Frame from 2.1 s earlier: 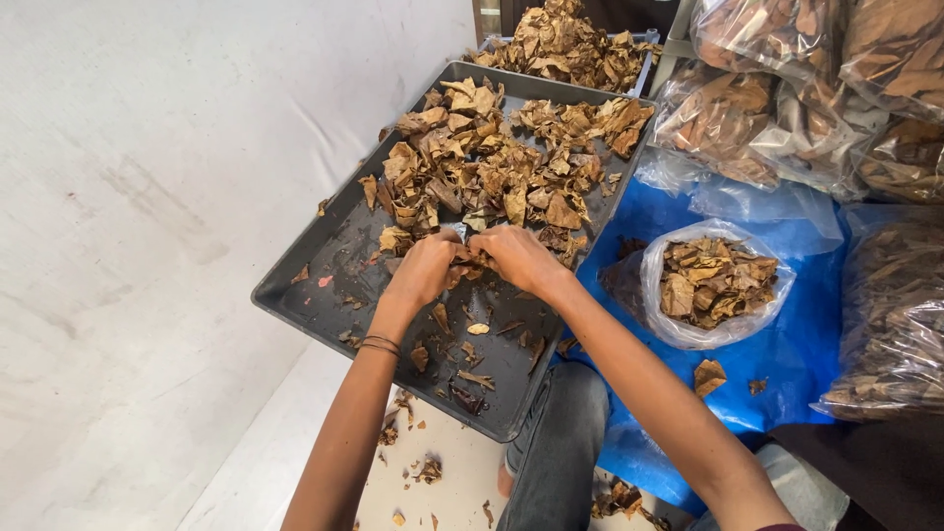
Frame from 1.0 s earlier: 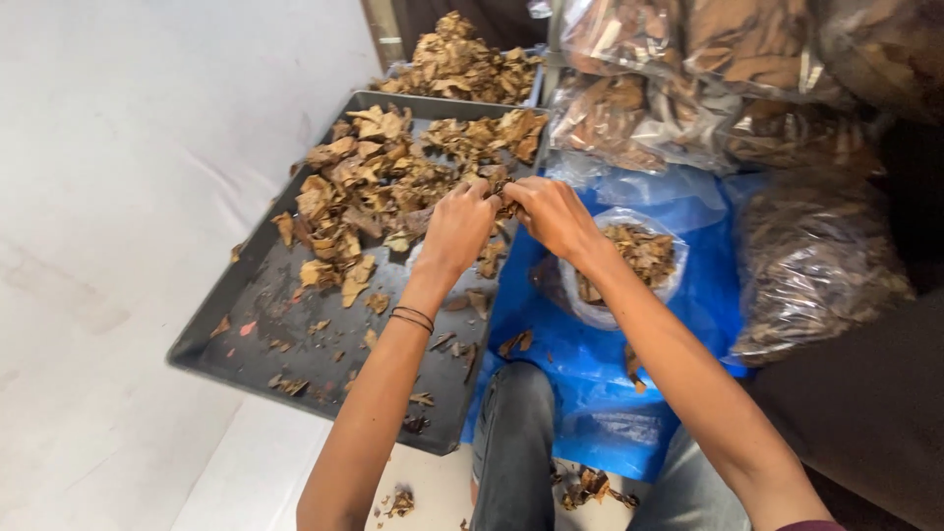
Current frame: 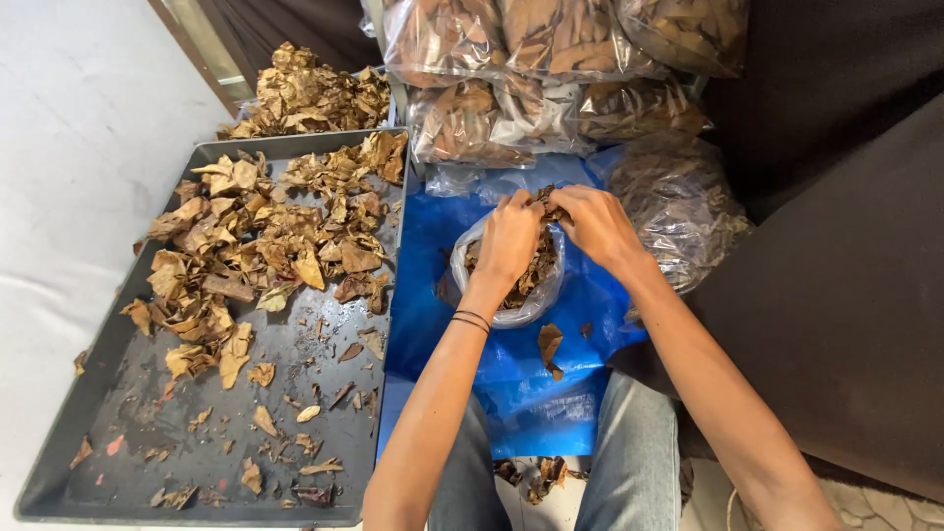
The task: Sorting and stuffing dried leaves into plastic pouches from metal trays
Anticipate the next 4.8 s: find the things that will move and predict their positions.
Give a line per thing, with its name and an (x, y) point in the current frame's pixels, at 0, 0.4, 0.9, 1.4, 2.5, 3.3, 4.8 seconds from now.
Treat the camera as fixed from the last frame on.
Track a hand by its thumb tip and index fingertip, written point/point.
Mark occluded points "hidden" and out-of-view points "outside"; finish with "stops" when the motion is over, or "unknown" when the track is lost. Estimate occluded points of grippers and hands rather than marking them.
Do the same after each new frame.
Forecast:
handful of dark dried leaf pieces: (546, 208) (512, 239) (509, 251) (513, 260) hidden hidden hidden
left hand: (531, 221)/(537, 214) (500, 241)/(503, 242) (497, 258)/(505, 255) (499, 254)/(503, 253) (462, 242)/(471, 227) (463, 243)/(472, 229) (472, 238)/(484, 212)
right hand: (566, 216)/(549, 200) (537, 237)/(511, 219) (529, 257)/(508, 247) (523, 260)/(515, 247) (524, 269)/(521, 250) (495, 293)/(498, 268) (503, 292)/(489, 286)

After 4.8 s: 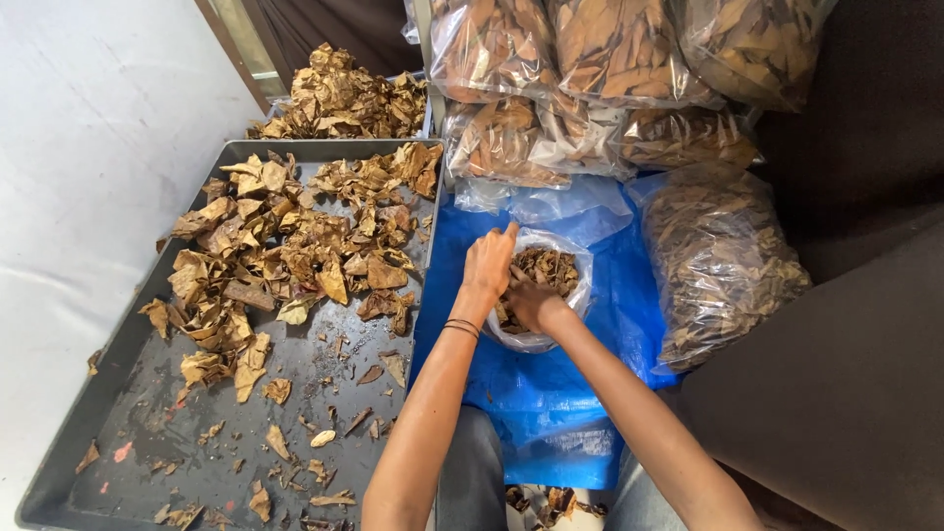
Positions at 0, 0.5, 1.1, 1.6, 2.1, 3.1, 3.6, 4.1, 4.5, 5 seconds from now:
left hand: (497, 254)/(512, 228) (507, 262)/(506, 235) (515, 244)/(511, 231) (522, 249)/(520, 239) (567, 294)/(556, 268) (565, 292)/(559, 277) (563, 264)/(560, 252) (388, 181)/(386, 168) (312, 159)/(304, 141) (320, 135)/(305, 108)
right hand: (524, 311)/(509, 304) (512, 302)/(516, 295) (518, 294)/(515, 284) (553, 264)/(533, 250) (586, 267)/(585, 251) (591, 263)/(580, 249) (578, 248)/(584, 231) (447, 203)/(453, 163) (374, 161)/(373, 122) (355, 122)/(351, 77)

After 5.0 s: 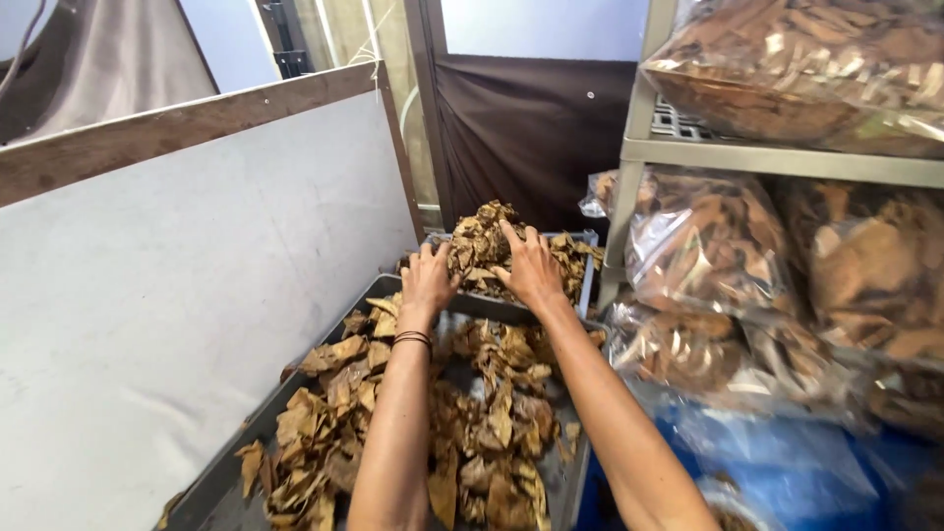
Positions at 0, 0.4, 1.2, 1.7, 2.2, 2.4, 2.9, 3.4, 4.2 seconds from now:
large bunch of dried leaves: (481, 251) (476, 245) (483, 260) (476, 230) (452, 307) (446, 353) (440, 423) (434, 443) (456, 435)
left hand: (458, 276)/(449, 247) (463, 270)/(459, 232) (469, 272)/(468, 267) (460, 242)/(464, 236) (425, 335)/(426, 302) (415, 390)/(427, 342) (430, 479)/(419, 407) (405, 489)/(391, 464) (407, 380)/(409, 369)
right hand: (498, 268)/(505, 225) (497, 263)/(481, 214) (504, 278)/(500, 282) (497, 221)/(481, 224) (484, 331)/(463, 307) (478, 371)/(454, 344) (460, 469)/(435, 401) (462, 450)/(448, 437) (488, 361)/(485, 355)

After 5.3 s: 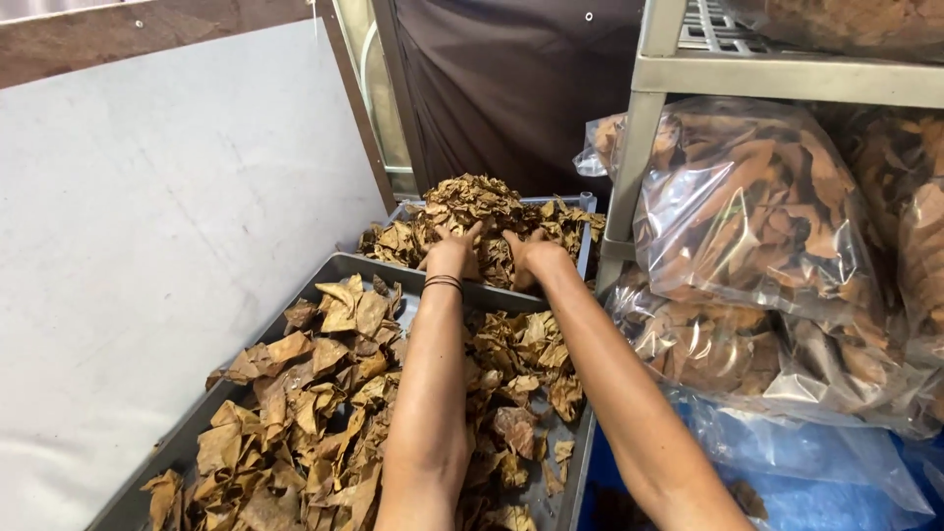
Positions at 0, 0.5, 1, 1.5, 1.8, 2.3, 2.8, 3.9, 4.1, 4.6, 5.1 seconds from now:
large bunch of dried leaves: (494, 257) (496, 269) (489, 256) (445, 276) (386, 382) outside outside hidden hidden hidden hidden
left hand: (481, 273)/(481, 223) (466, 258)/(472, 260) (455, 250)/(471, 236) (406, 312)/(421, 255) (352, 481)/(366, 370) outside/(338, 525) outside outside outside outside/(652, 528) outside/(760, 526)
right hand: (518, 293)/(512, 235) (570, 271)/(537, 259) (530, 284)/(513, 255) (493, 305)/(461, 244) (429, 414)/(419, 322) outside/(331, 500) outside outside outside outside outside

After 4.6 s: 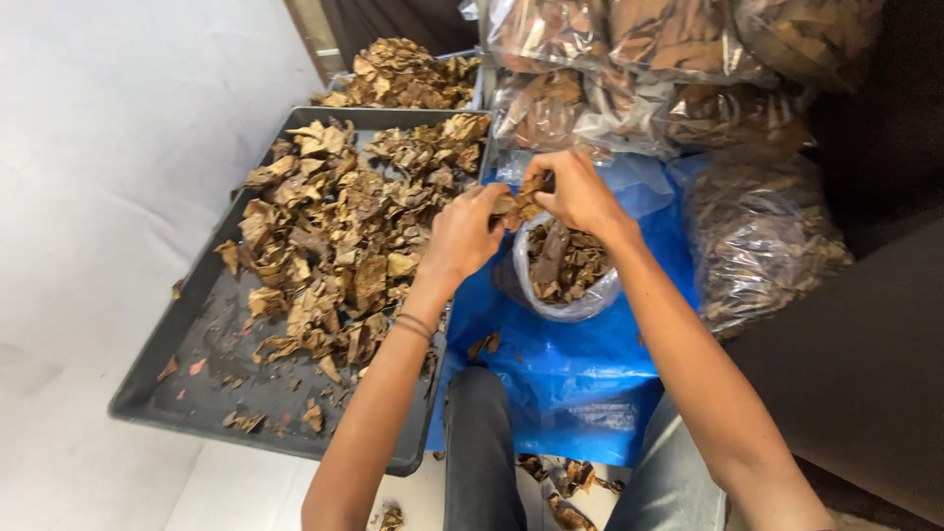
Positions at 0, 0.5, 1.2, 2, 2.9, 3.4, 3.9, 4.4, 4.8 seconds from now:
handful of brown dried leaves: (521, 205) (592, 229) (600, 244) (595, 263) (586, 251) hidden hidden hidden hidden
handful of crumbled dried leaves: hidden hidden hidden hidden hidden hidden (349, 290) (325, 282) (318, 335)
left hand: (501, 224)/(508, 191) (571, 240)/(580, 211) (569, 259)/(583, 251) (589, 267)/(582, 264) (576, 240)/(580, 234) (421, 237)/(425, 229) (338, 287)/(333, 265) (325, 292)/(329, 281) (309, 330)/(312, 313)
right hand: (538, 200)/(530, 191) (613, 228)/(604, 218) (618, 243)/(614, 234) (608, 258)/(603, 254) (594, 239)/(593, 232) (454, 248)/(447, 240) (366, 276)/(365, 268) (338, 267)/(341, 260) (350, 353)/(329, 336)

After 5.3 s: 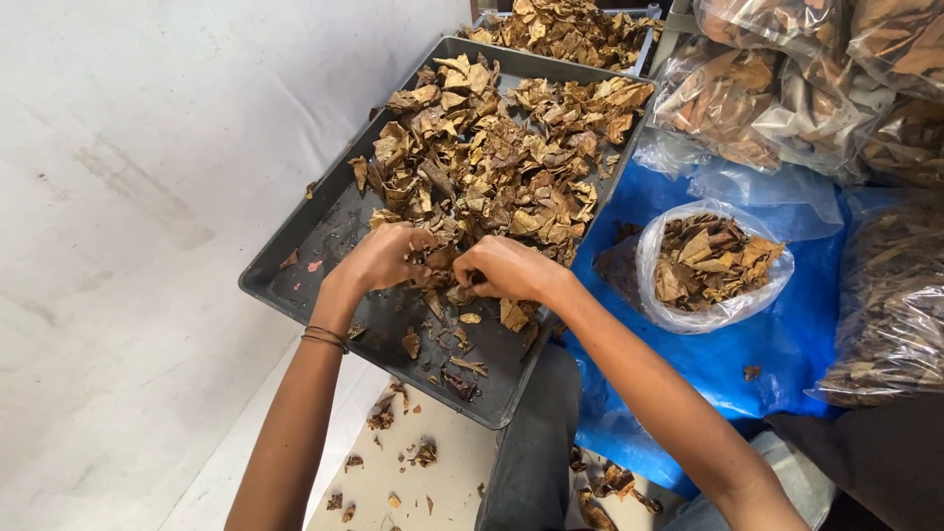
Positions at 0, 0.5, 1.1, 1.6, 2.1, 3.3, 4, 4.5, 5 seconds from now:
handful of crumbled dried leaves: (440, 265) (434, 266) (434, 262) (434, 251) (427, 258) (426, 233) (584, 187) (733, 208) (727, 248)
left hand: (424, 274)/(432, 249) (426, 273)/(429, 255) (422, 276)/(426, 264) (419, 269)/(419, 256) (416, 268)/(415, 244) (413, 246)/(415, 211) (560, 193)/(571, 161) (702, 208)/(715, 185) (704, 248)/(711, 236)
right hand: (477, 292)/(471, 284) (472, 294)/(465, 287) (474, 271)/(456, 263) (463, 247)/(432, 231) (447, 263)/(427, 252) (444, 234)/(422, 222) (599, 190)/(587, 166) (750, 208)/(741, 181) (739, 250)/(732, 236)

